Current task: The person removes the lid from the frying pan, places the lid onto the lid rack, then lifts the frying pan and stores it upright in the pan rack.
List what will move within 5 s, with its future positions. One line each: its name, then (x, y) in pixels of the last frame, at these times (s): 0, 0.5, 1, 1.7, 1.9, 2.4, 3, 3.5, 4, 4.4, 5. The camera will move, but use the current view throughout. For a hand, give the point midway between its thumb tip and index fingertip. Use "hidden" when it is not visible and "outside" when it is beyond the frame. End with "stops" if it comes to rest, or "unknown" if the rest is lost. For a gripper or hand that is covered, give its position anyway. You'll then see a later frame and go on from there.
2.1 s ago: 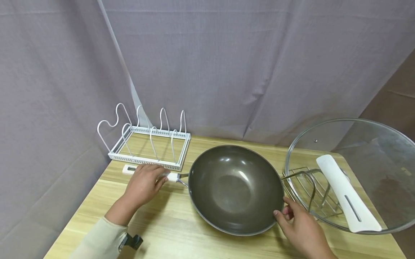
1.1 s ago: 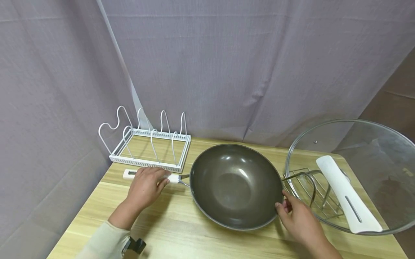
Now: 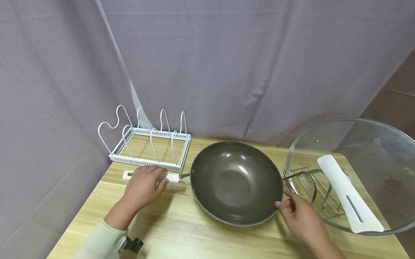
dark frying pan with white handle: (235, 183) (235, 183) (235, 182) (235, 180) (235, 179) (235, 176) (235, 174) (235, 173) (235, 174) (235, 173) (234, 168)
left hand: (175, 175) (171, 175) (171, 177) (172, 177) (173, 177) (174, 177) (174, 176) (168, 174) (165, 177) stops
right hand: (285, 195) (281, 204) (281, 202) (281, 195) (281, 193) (282, 189) (282, 185) (279, 190) (275, 195) (275, 193) (276, 185)

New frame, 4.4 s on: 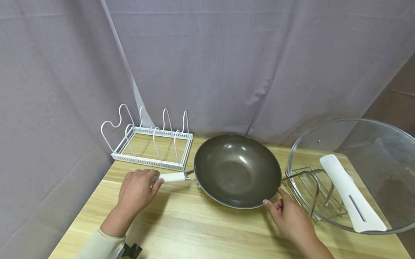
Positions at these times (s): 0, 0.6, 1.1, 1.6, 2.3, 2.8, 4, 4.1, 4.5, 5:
dark frying pan with white handle: (237, 172) (236, 167) (236, 165) (235, 164) (235, 163) (235, 161) (235, 158) stops
left hand: (168, 177) (170, 178) (171, 179) (170, 179) (172, 182) (176, 186) (182, 191) (183, 192) (187, 195) (189, 195)
right hand: (278, 193) (278, 184) (279, 180) (276, 186) (273, 186) (273, 181) (269, 184) (269, 183) (270, 181) (265, 184)

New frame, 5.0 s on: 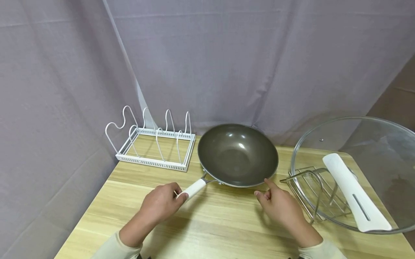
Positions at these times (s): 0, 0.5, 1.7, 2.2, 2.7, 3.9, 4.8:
left hand: (191, 195) (194, 198) (205, 203) (211, 204) (217, 207) (233, 212) (241, 213)
right hand: (267, 183) (266, 186) (269, 182) (270, 180) (272, 179) (277, 174) (278, 172)

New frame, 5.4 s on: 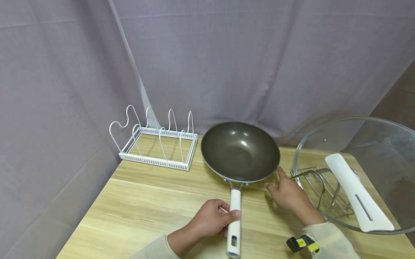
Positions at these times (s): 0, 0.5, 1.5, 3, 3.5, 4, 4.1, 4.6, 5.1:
left hand: (243, 213) (239, 213) (231, 203) (231, 196) (234, 196) (237, 196) (238, 196) (240, 196) (242, 196)
right hand: (280, 173) (280, 174) (272, 189) (252, 206) (243, 209) (238, 211) (238, 211) (235, 210) (233, 210)

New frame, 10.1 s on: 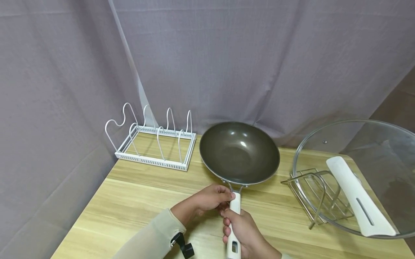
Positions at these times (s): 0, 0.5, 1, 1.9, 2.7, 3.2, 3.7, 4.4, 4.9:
dark frying pan with white handle: (239, 154) (240, 154) (240, 155) (240, 152) (240, 149) (239, 147) (238, 145) (236, 141) (235, 140)

